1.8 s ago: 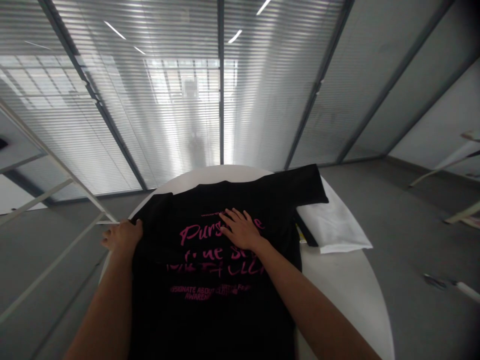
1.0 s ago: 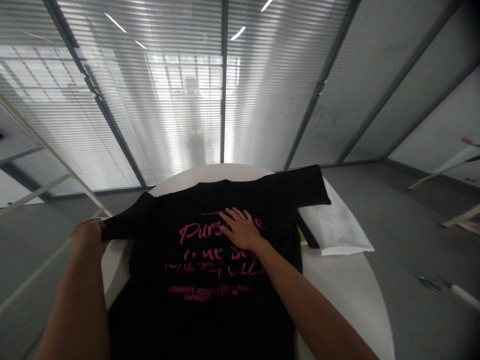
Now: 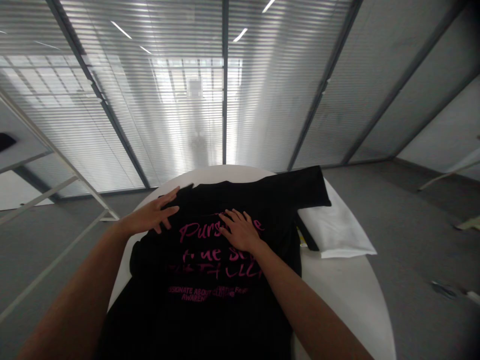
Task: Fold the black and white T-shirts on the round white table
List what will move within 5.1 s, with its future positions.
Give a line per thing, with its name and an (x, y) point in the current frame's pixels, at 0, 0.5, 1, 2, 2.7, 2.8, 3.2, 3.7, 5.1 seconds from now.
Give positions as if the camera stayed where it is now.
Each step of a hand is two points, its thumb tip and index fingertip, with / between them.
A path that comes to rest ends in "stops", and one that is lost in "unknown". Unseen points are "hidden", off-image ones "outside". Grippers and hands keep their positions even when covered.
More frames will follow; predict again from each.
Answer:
left hand: (174, 206)/(173, 186) (181, 212)/(181, 203) (194, 207)/(191, 197) (207, 224)/(203, 211) stops
right hand: (221, 228)/(220, 214) (221, 226)/(221, 213) (221, 226)/(222, 212) (276, 189)/(272, 184) (311, 196)/(319, 185) (311, 196)/(317, 184) (310, 193)/(311, 185) (255, 214)/(242, 206) unknown

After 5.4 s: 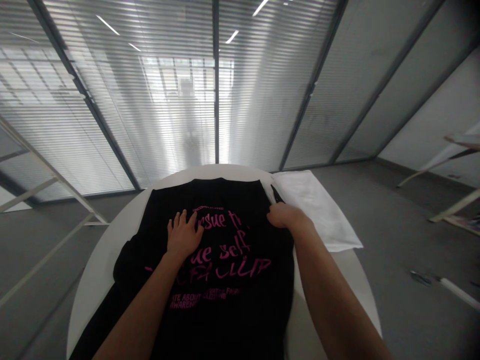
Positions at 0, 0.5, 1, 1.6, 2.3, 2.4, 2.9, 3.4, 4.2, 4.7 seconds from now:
black T-shirt with pink lettering: (213, 266) (213, 267) (213, 266) (213, 265) (214, 264) (212, 264) (209, 266) (208, 273) (209, 276) (208, 272)
left hand: (200, 225)/(196, 213) (200, 224)/(195, 212) (200, 224)/(195, 212) (200, 223)/(195, 211) (201, 220)/(195, 209) (200, 220)/(195, 208) (192, 230)/(189, 214) (152, 271)/(149, 256) (182, 257)/(185, 260) (204, 237)/(207, 230)
right hand: (266, 215)/(265, 210) (242, 208)/(247, 200) (240, 206)/(244, 199) (231, 213)/(240, 200) (231, 211)/(239, 197) (230, 211)/(239, 197) (248, 224)/(240, 217) (267, 274)/(267, 250) (274, 230)/(269, 222) (260, 208)/(258, 202)

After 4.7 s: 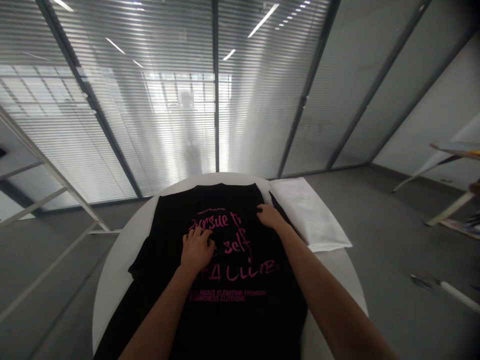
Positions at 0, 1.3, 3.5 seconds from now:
black T-shirt with pink lettering: (215, 272) (212, 273) (188, 256)
left hand: (210, 240)/(212, 234) (200, 223)/(204, 216) unknown
right hand: (259, 213)/(257, 208) (217, 243)/(206, 241) (177, 264)/(167, 263)

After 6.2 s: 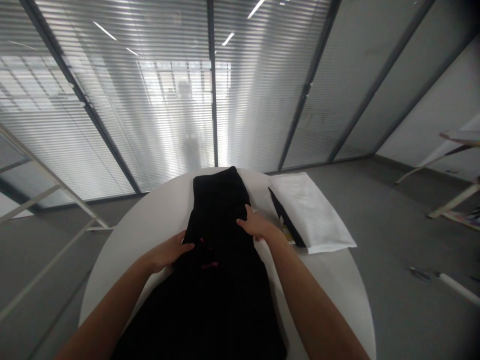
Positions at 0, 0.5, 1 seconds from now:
black T-shirt with pink lettering: (214, 264) (218, 268) (227, 260)
right hand: (237, 221)/(248, 205) (242, 259)/(246, 226) (261, 242)/(253, 220)

